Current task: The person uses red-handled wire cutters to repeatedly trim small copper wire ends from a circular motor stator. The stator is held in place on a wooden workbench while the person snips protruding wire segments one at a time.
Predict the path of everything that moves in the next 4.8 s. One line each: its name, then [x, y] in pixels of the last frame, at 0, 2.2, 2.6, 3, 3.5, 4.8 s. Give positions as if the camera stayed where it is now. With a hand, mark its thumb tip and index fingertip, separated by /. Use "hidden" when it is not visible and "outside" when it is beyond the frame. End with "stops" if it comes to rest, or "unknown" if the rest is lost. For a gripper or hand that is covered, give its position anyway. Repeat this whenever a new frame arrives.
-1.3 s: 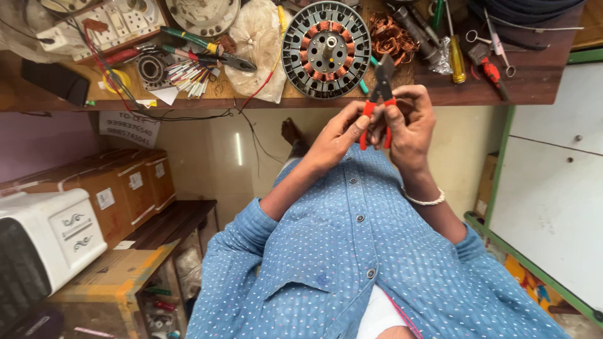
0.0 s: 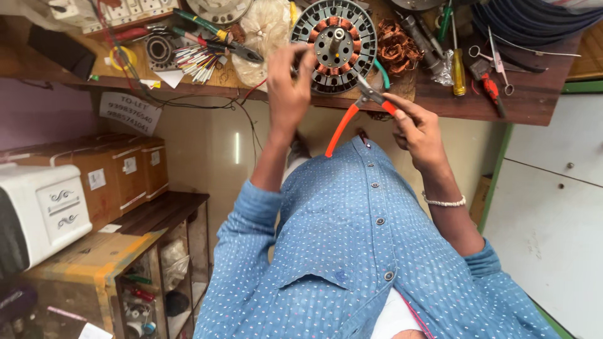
red-handled wire cutters: [368, 102] [342, 93] [336, 83] [332, 80] [322, 80] [354, 86]
circular motor stator with copper coils: [334, 46] hidden [302, 41] [302, 41] [302, 41] [331, 41]
right hand: [396, 114]/[386, 99] [363, 91]/[353, 79] [350, 92]/[343, 78] [351, 88]/[343, 70] [342, 90]/[330, 73] [370, 94]/[366, 68]

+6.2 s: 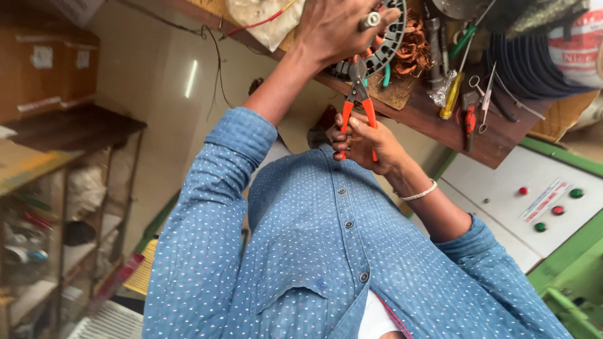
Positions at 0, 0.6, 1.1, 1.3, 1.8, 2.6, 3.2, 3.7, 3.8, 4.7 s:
red-handled wire cutters: [358, 101] [351, 100] [337, 103] [328, 94] [328, 87] [366, 107] [381, 126] [336, 109] [342, 93] [342, 94]
circular motor stator with copper coils: [360, 30] [355, 31] [328, 26] [328, 26] [328, 26] [328, 26] [328, 26] [335, 39] [341, 28] hidden
left hand: [397, 14]/[382, 15] [383, 17]/[376, 28] [322, 84]/[304, 60] [332, 125]/[305, 94] [340, 121]/[317, 101] [317, 109]/[313, 84] [336, 136]/[334, 156] [328, 88]/[317, 36] [362, 37]/[358, 36] unknown
right hand: [354, 119]/[339, 122] [342, 121]/[336, 123] [345, 106]/[323, 125] [322, 112]/[314, 122] [318, 108]/[316, 118] [351, 117]/[335, 121] [386, 143]/[385, 133] [357, 116]/[351, 102] [362, 108]/[353, 99] [361, 100]/[363, 77]

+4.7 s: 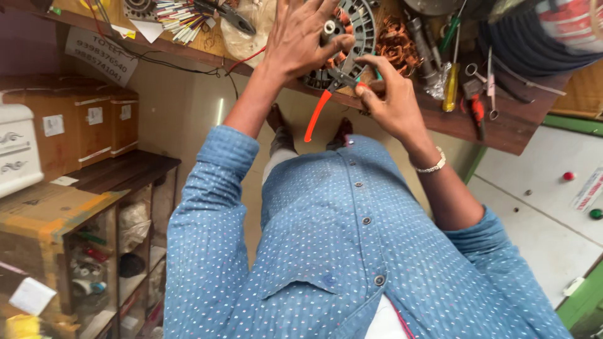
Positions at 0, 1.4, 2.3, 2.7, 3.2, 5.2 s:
red-handled wire cutters: [343, 87] [344, 95] [356, 102] [389, 108] [377, 123] [365, 96]
circular motor stator with copper coils: hidden [352, 38] [361, 44] [366, 42] [359, 45] hidden
right hand: [362, 89]/[361, 66] [346, 107]/[329, 118] [353, 115]/[354, 106] [382, 115]/[367, 115] [374, 146]/[375, 108] [383, 94]/[371, 74]

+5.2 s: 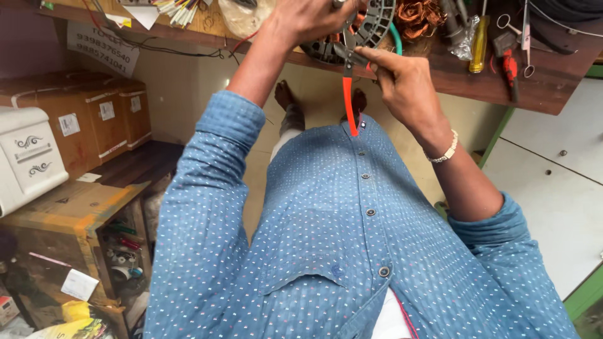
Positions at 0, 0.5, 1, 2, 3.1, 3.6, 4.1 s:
red-handled wire cutters: [355, 69] [351, 66] [349, 67] [334, 87] [354, 90] [351, 76] [338, 86]
circular motor stator with copper coils: hidden hidden hidden [358, 17] [342, 35] [341, 24] hidden
right hand: [375, 65]/[359, 44] [377, 66]/[358, 46] [371, 71]/[361, 42] [326, 111]/[318, 114] [371, 102]/[363, 68] [360, 89]/[359, 76] [329, 108]/[324, 108]

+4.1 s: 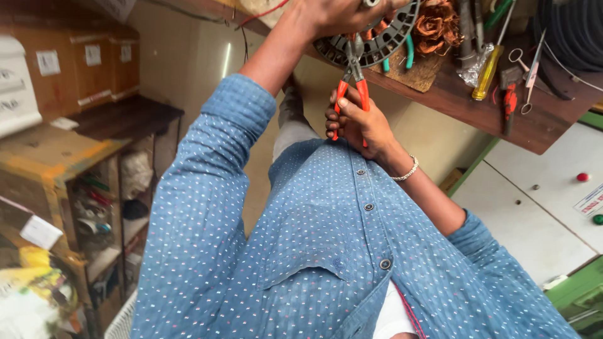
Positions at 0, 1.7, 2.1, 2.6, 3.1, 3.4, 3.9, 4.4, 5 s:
red-handled wire cutters: [353, 81] [417, 115] [408, 111] [347, 73] [367, 58] [363, 66] [354, 69] [359, 73] [364, 73]
circular motor stator with copper coils: hidden [340, 14] [340, 14] [346, 14] [353, 14] [357, 14] [350, 21] stops
right hand: [340, 101]/[334, 101] [384, 131]/[406, 86] [403, 122]/[396, 111] [366, 80]/[350, 95] [378, 64]/[388, 72] [376, 77]/[373, 55] [368, 91]/[364, 74] [360, 93]/[341, 98] [359, 92]/[368, 85]

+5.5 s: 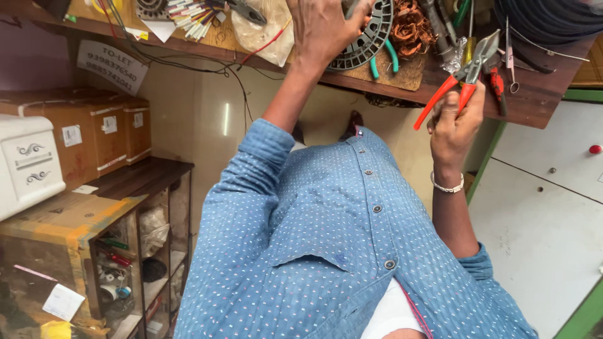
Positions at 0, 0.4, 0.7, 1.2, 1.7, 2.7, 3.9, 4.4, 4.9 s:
red-handled wire cutters: [464, 79] [418, 84] [433, 68] [418, 64] [448, 42] [462, 60] [412, 67] [410, 68] [408, 64]
circular motor stator with copper coils: [361, 23] [372, 20] [379, 18] [392, 14] [380, 9] [380, 9] [382, 14] stops
right hand: [450, 90]/[451, 82] [428, 92]/[420, 75] [449, 80]/[431, 70] [436, 74]/[418, 67] [453, 61]/[439, 58] [478, 77]/[468, 66] [425, 102]/[405, 58] [426, 91]/[401, 58] [425, 75]/[394, 59]

